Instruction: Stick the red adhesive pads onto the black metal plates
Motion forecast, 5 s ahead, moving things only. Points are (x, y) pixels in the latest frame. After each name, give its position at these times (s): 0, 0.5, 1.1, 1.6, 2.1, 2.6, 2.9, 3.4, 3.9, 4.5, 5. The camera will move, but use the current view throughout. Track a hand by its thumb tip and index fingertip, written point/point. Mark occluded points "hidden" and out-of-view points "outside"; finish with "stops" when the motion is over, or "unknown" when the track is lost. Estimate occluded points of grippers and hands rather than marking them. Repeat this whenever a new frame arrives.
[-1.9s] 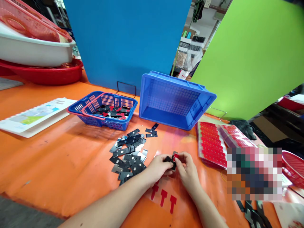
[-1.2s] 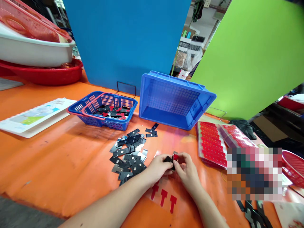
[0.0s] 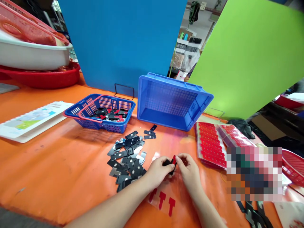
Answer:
black metal plate: (173, 166) (173, 166) (175, 167) (165, 176) hidden hidden hidden hidden hidden hidden hidden
red T-shaped adhesive pad: (174, 160) (174, 160) (176, 160) (167, 170) hidden hidden hidden hidden hidden hidden hidden
left hand: (175, 165)/(174, 165) (175, 165)/(175, 166) (176, 165)/(176, 167) (172, 160)/(175, 160) (134, 141)/(134, 139) (129, 144)/(127, 141) (128, 145)/(126, 142) (138, 143)/(135, 147) (156, 164)/(153, 170) (156, 167)/(153, 173) (156, 167)/(154, 174)
right hand: (178, 158)/(177, 158) (178, 158)/(178, 159) (182, 154)/(175, 161) (176, 159)/(172, 156) (176, 164)/(173, 161) (166, 178)/(162, 177) (162, 181)/(158, 181) (162, 182)/(159, 177) (163, 177)/(160, 174) (163, 177)/(162, 173) (163, 178)/(161, 177)

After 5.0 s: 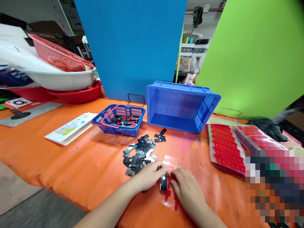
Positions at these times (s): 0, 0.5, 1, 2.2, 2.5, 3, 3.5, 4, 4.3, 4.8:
black metal plate: (163, 181) (164, 182) (164, 183) (162, 170) (174, 174) (175, 175) (187, 169) (179, 163) (180, 165) (181, 168)
red T-shaped adhesive pad: (169, 181) (169, 182) (169, 186) (174, 173) (174, 164) (186, 149) (190, 148) (188, 161) (188, 163) (185, 166)
left hand: (165, 168)/(165, 174) (166, 170)/(165, 175) (166, 171)/(165, 176) (164, 159)/(162, 165) (176, 164)/(177, 169) (180, 161)/(185, 166) (183, 163)/(185, 172) (179, 164)/(179, 162) (181, 167)/(181, 165) (182, 170)/(181, 167)
right hand: (174, 179)/(171, 178) (173, 180)/(170, 183) (173, 181)/(172, 185) (183, 182)/(178, 178) (182, 181)/(176, 168) (189, 165)/(189, 153) (188, 164)/(193, 152) (191, 162)/(191, 162) (190, 164)/(193, 163) (186, 167)/(188, 165)

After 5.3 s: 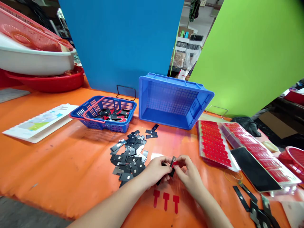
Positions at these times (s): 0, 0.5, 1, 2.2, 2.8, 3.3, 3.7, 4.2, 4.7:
right hand: (177, 166)/(176, 163) (177, 166)/(176, 164) (177, 167)/(175, 164) (178, 169)/(174, 167) (177, 168)/(173, 165) (178, 162)/(177, 162) (178, 161)/(178, 164) (178, 161)/(179, 165) (176, 160)/(176, 166)

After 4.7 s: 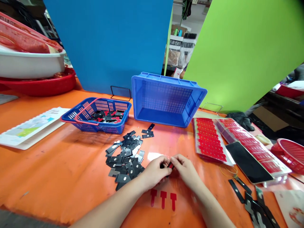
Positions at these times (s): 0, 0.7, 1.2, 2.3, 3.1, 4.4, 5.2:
black metal plate: (169, 166) (170, 164) (131, 122) hidden hidden hidden hidden
red T-shaped adhesive pad: (171, 164) (171, 160) (135, 117) hidden hidden hidden hidden
black metal plate: hidden hidden hidden hidden (152, 147) (162, 153) (168, 161)
red T-shaped adhesive pad: (153, 196) (153, 196) (153, 196) (153, 196) (153, 196) (157, 172) (170, 153)
clear plastic backing sheet: (164, 186) (164, 186) (164, 186) (163, 185) (163, 169) (167, 161) (176, 170)
left hand: (171, 170)/(170, 167) (170, 168)/(170, 164) (135, 125)/(135, 122) (135, 147)/(136, 150) (152, 147)/(154, 147) (165, 156)/(167, 151) (170, 167)/(171, 155)
right hand: (172, 158)/(173, 165) (174, 160)/(171, 161) (176, 159)/(172, 156) (173, 168)/(168, 165) (164, 190)/(161, 168) (164, 170)/(162, 170) (174, 157)/(175, 154)

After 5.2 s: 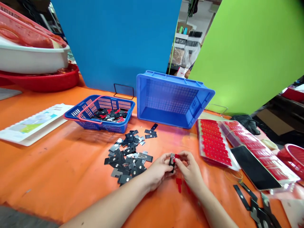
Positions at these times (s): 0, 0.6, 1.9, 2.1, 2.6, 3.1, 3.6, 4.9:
red T-shaped adhesive pad: (177, 156) (171, 160) (171, 160) (171, 160) (170, 160) (169, 162) (168, 163) (171, 163)
right hand: (178, 159)/(178, 156) (175, 161)/(175, 158) (175, 161)/(174, 158) (175, 162)/(174, 158) (175, 162)/(174, 159) (175, 163)/(173, 161) (177, 166)/(172, 163) (177, 158)/(176, 159)

